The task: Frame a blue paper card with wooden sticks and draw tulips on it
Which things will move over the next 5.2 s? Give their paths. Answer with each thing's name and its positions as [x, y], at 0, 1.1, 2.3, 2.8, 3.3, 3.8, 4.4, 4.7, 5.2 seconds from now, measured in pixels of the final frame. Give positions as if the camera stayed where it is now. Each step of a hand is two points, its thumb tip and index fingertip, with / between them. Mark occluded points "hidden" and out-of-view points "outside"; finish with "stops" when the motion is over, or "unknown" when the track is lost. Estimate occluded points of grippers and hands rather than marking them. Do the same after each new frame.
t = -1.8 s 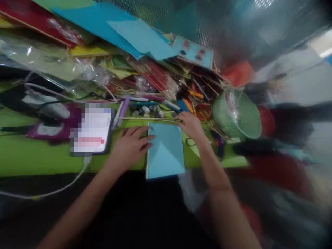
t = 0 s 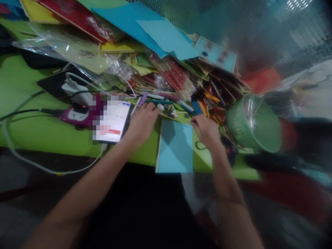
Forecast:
thin wooden stick: [167, 118] [168, 122] [173, 122] [177, 123] [178, 123] [178, 123] [178, 123] [177, 123] [172, 122]
left hand: [153, 114]/[160, 113] [163, 136]/[165, 130] [162, 136]/[164, 132] [162, 136]/[164, 132] [161, 135]/[164, 131] [162, 135]/[163, 131] [162, 135]/[164, 131] [161, 131]/[163, 127] [161, 130]/[164, 122]
right hand: [192, 122]/[191, 123] [186, 123]/[185, 125] [185, 123]/[184, 124] [199, 122]/[195, 120] [195, 131]/[189, 124] [194, 132]/[188, 125] [192, 133]/[187, 126] [193, 132]/[189, 124] [177, 130]/[171, 122]

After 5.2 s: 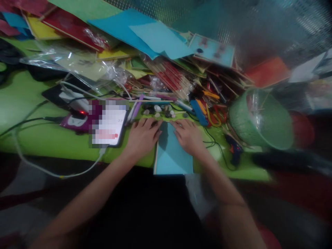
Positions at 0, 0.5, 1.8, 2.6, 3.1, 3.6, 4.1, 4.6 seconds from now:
light blue paper card: [173, 149] [173, 149] [177, 151] [176, 154] [172, 147] [171, 149] [171, 160] [166, 158]
thin wooden stick: [170, 122] [169, 122] [177, 125] [163, 131] [154, 133] [154, 133] [162, 131] [161, 131]
left hand: [159, 131]/[162, 122] [160, 133]/[161, 122] [159, 132]/[160, 124] [150, 144]/[149, 144] [144, 152]/[148, 151] [148, 147]/[150, 138] [148, 138]/[153, 131] [144, 136]/[146, 130]
right hand: [175, 131]/[169, 122] [173, 131]/[168, 123] [183, 170]/[179, 157] [183, 173]/[181, 157] [179, 151]/[178, 137] [172, 132]/[164, 125] [178, 130]/[175, 126] [174, 132]/[168, 130]

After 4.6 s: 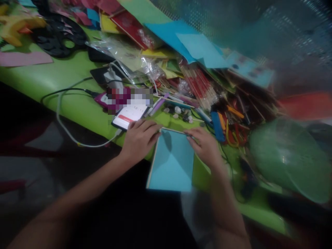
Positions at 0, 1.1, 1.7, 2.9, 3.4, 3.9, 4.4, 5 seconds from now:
light blue paper card: [172, 160] [175, 155] [176, 154] [176, 153] [176, 154] [178, 154] [179, 154] [187, 156]
thin wooden stick: [175, 131] [185, 126] stops
left hand: [159, 131]/[161, 127] [173, 132]/[175, 122] [170, 129]/[175, 120] [171, 130]/[175, 122] [171, 130]/[175, 122] [168, 126]/[171, 122] [169, 128]/[172, 123] [175, 134]/[180, 133]
right hand: [188, 137]/[182, 133] [189, 136]/[185, 130] [191, 134]/[187, 128] [195, 133]/[191, 132] [194, 134]/[189, 132] [194, 134]/[189, 130] [191, 136]/[187, 130] [203, 130]/[199, 126]

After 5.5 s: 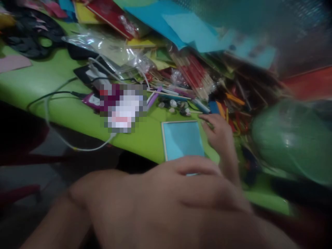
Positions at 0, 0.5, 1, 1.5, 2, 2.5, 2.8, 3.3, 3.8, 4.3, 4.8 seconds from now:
light blue paper card: [183, 143] [183, 143] [186, 150] [184, 150] [184, 150] [186, 148] [189, 146] [189, 153] stops
thin wooden stick: [179, 122] [179, 122] [181, 121] [178, 122] [178, 122] [177, 121] [178, 121] [173, 127] stops
right hand: [203, 122]/[197, 117] [203, 121]/[198, 117] [202, 122]/[196, 119] [195, 127]/[189, 123] [193, 127]/[187, 122] [194, 127]/[188, 120] [206, 122]/[199, 117] [203, 123]/[197, 119] stops

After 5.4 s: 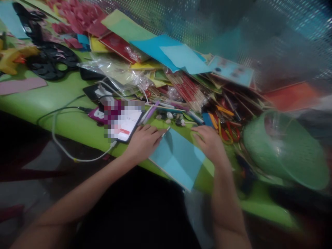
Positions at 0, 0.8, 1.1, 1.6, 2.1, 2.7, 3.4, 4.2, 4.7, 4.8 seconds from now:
thin wooden stick: hidden hidden hidden hidden hidden hidden hidden [188, 101] [185, 110] [183, 114]
left hand: [161, 136]/[166, 131] [160, 135]/[166, 129] [159, 133]/[164, 128] [158, 133]/[164, 128] [158, 133]/[164, 128] [156, 132]/[164, 127] [162, 121]/[167, 118] [179, 109]/[180, 109] [197, 123]/[189, 122] [194, 125]/[188, 123]
right hand: [194, 134]/[189, 130] [195, 133]/[189, 130] [195, 134]/[190, 130] [194, 134]/[190, 130] [194, 134]/[189, 130] [193, 134]/[189, 130] [193, 134]/[188, 131] [198, 129]/[193, 123] [192, 131]/[192, 129] [194, 131]/[192, 130]

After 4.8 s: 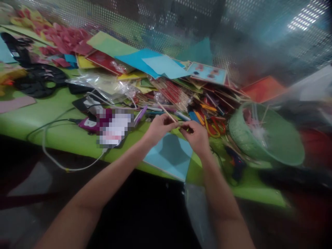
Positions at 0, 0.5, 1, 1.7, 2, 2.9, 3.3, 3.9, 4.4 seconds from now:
thin wooden stick: [169, 114] [170, 132] [169, 133] [174, 135] stops
left hand: [179, 122]/[174, 122] [154, 126]/[156, 126] [153, 128]/[156, 128] stops
right hand: [180, 128]/[180, 128] [184, 137]/[182, 137] [182, 138]/[180, 139] [191, 134]/[187, 131] [195, 136]/[192, 135] [194, 145]/[194, 145] stops

